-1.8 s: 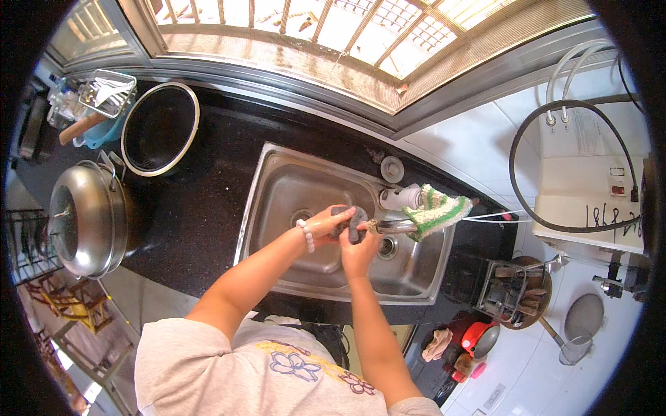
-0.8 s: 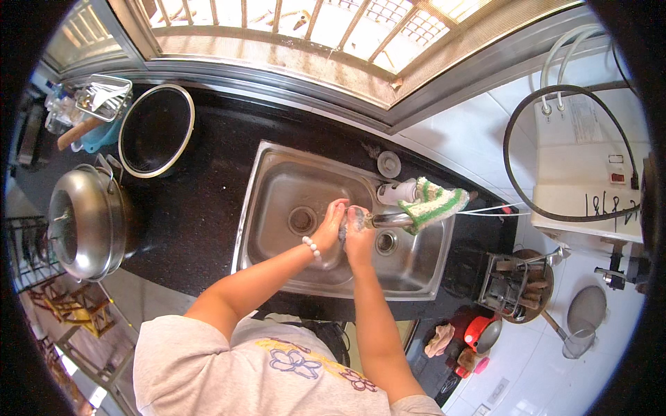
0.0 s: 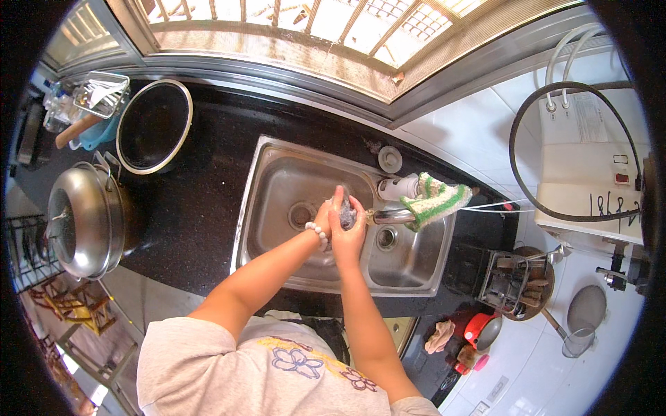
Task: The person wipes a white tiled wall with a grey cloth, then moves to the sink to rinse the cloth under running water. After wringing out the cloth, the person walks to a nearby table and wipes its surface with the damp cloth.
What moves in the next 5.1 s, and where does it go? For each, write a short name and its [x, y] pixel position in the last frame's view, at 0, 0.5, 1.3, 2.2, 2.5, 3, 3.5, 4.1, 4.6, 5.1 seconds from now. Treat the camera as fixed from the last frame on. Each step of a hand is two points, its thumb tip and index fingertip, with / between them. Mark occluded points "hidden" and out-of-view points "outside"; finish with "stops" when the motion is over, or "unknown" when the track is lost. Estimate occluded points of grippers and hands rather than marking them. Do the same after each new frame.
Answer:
grey cloth: [347, 213] [341, 234] [340, 223] [344, 216] [339, 239] [345, 208] [347, 220] [344, 201] [346, 221] [350, 214]
left hand: [340, 190]/[352, 205] [340, 209]/[340, 222] [327, 205]/[337, 220] [341, 209]/[337, 205] [341, 220]/[346, 218] [348, 211]/[347, 203] [346, 195]/[353, 204] [346, 195]/[349, 191] [347, 200]/[365, 209] [356, 217]/[359, 198]
right hand: [334, 211]/[349, 201] [357, 202]/[355, 199] [351, 209]/[346, 213] [341, 206]/[343, 197] [360, 199]/[354, 204] [354, 209]/[351, 201] [349, 212]/[358, 200] [355, 197]/[353, 186] [359, 193]/[354, 195] [374, 197]/[367, 187]

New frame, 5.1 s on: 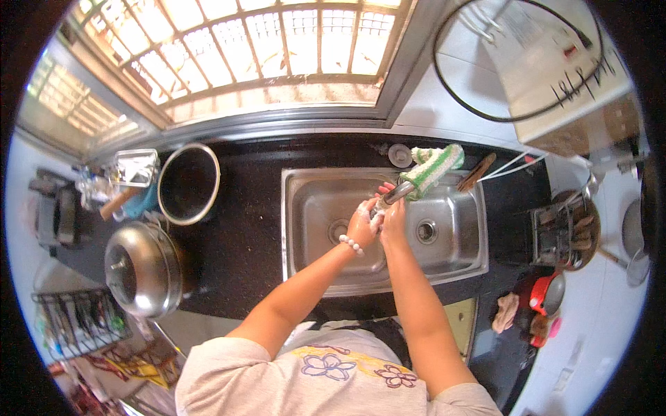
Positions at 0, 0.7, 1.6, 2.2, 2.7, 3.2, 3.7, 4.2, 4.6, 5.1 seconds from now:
grey cloth: [377, 213] [363, 203] [368, 212] [359, 205] [359, 215] [359, 206] [374, 210] [375, 219] [368, 205] [357, 212]
left hand: [382, 214]/[380, 196] [364, 188]/[381, 194] [362, 178]/[366, 183] [359, 192]/[364, 193] [349, 191]/[363, 205] [359, 184]/[370, 191] [381, 190]/[383, 195] [375, 185]/[378, 195] [360, 194]/[365, 187] [354, 191]/[361, 194]
right hand: [393, 192]/[385, 185] [369, 196]/[376, 190] [382, 202]/[362, 200] [359, 202]/[371, 185] [369, 198]/[375, 188] [368, 199]/[377, 188] [370, 216]/[374, 206] [385, 211]/[373, 204] [366, 205]/[367, 194] [362, 192]/[363, 191]

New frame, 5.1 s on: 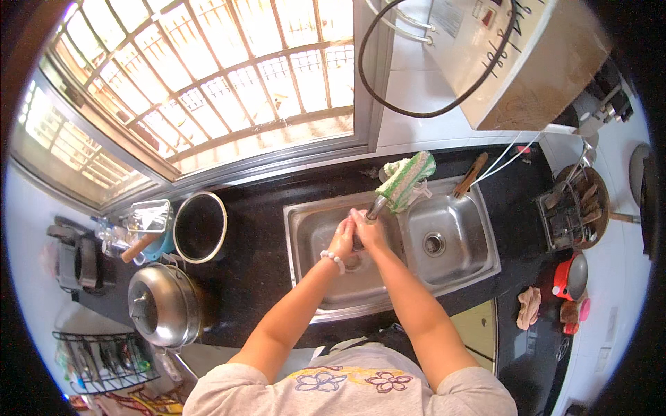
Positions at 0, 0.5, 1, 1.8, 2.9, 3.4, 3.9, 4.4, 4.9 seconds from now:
grey cloth: [356, 235] [365, 232] [380, 226] [383, 235] [379, 230] [371, 228] [373, 229] [378, 228] [384, 221]
left hand: [349, 215]/[358, 218] [353, 210]/[375, 217] [387, 225]/[381, 209] [378, 221]/[366, 198] [383, 209]/[394, 213] [363, 212]/[383, 211] [376, 213]/[384, 208] [372, 210]/[388, 218] [382, 222]/[381, 207]
right hand: [357, 216]/[360, 215] [366, 210]/[367, 214] [392, 212]/[380, 209] [383, 214]/[376, 209] [371, 231]/[381, 217] [369, 212]/[375, 216] [377, 220]/[387, 206] [361, 237]/[371, 219] [393, 199]/[389, 201]

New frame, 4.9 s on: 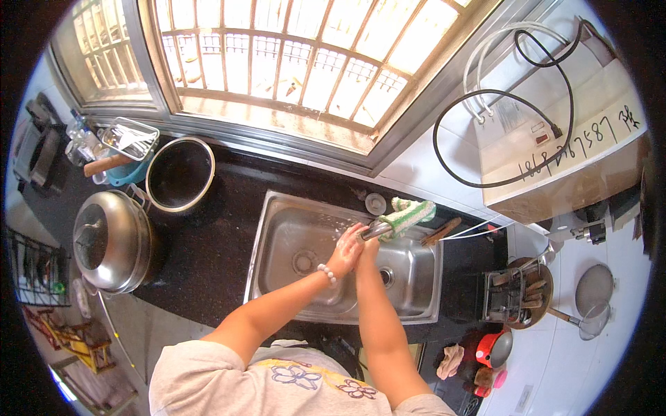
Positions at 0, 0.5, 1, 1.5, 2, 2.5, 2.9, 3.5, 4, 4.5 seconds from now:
grey cloth: [359, 241] [357, 248] [353, 244] [358, 243] [354, 239] [354, 236] [360, 242] [360, 254] [336, 237] [356, 241]
left hand: [361, 242]/[363, 229] [366, 229]/[362, 230] [356, 222]/[354, 215] [361, 242]/[362, 230] [352, 220]/[364, 228] [358, 240]/[350, 223] [365, 237]/[370, 226] [357, 235]/[360, 226] [337, 225]/[348, 228] [358, 245]/[356, 227]
right hand: [372, 225]/[366, 225] [379, 242]/[353, 230] [362, 234]/[359, 226] [371, 230]/[366, 232] [348, 240]/[356, 233] [376, 224]/[370, 223] [363, 232]/[351, 227] [359, 240]/[347, 237] [327, 235]/[340, 225] [376, 233]/[371, 231]

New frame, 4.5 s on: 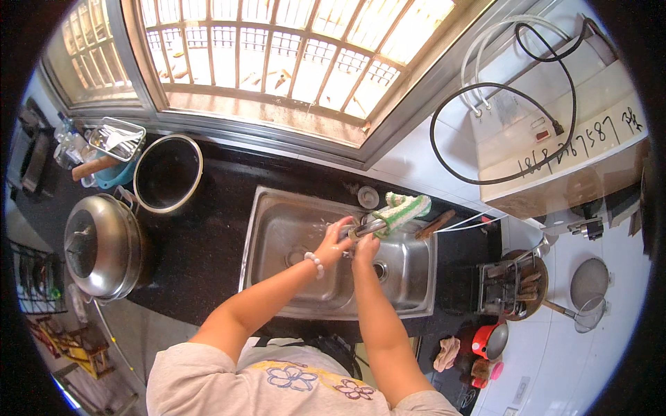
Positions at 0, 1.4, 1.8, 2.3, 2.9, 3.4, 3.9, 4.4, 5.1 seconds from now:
grey cloth: [349, 235] [348, 239] [348, 242] [347, 247] [340, 247] [347, 244] [348, 245] [341, 242] [339, 231]
left hand: [351, 239]/[349, 221] [345, 237]/[352, 224] [347, 227]/[350, 226] [349, 218]/[343, 223] [351, 248]/[348, 229] [351, 237]/[356, 226] [352, 228]/[348, 220] [329, 222]/[337, 226] [342, 223]/[342, 219]
right hand: [369, 226]/[364, 224] [356, 225]/[346, 225] [359, 228]/[344, 223] [357, 228]/[347, 219] [356, 227]/[342, 229] [360, 234]/[347, 227] [359, 232]/[346, 226] [347, 230]/[340, 228] [340, 238]/[350, 221]

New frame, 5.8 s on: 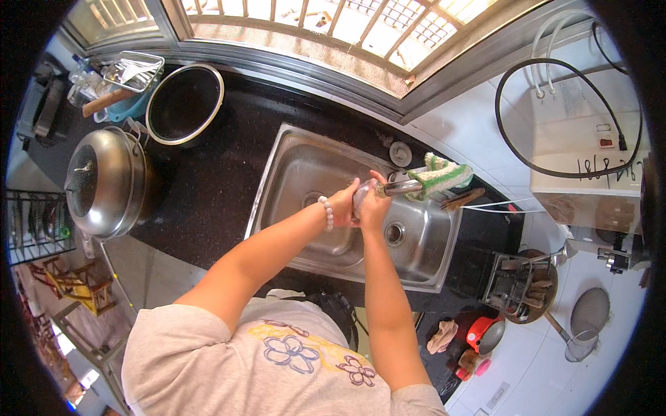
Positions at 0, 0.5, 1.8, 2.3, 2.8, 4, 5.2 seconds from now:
grey cloth: [361, 198] [359, 195] [367, 194] [380, 197] [381, 204] [368, 209] [346, 201]
left hand: [357, 178]/[376, 197] [361, 168]/[372, 183] [357, 177]/[368, 184] [375, 177]/[376, 188] [376, 190]/[373, 189] [381, 193]/[379, 180] [335, 181]/[334, 176]
right hand: [372, 182]/[372, 175] [372, 179]/[369, 174] [371, 178]/[370, 185] [386, 188]/[384, 178] [394, 199]/[392, 191] [416, 185]/[411, 186] [390, 195]/[367, 183]

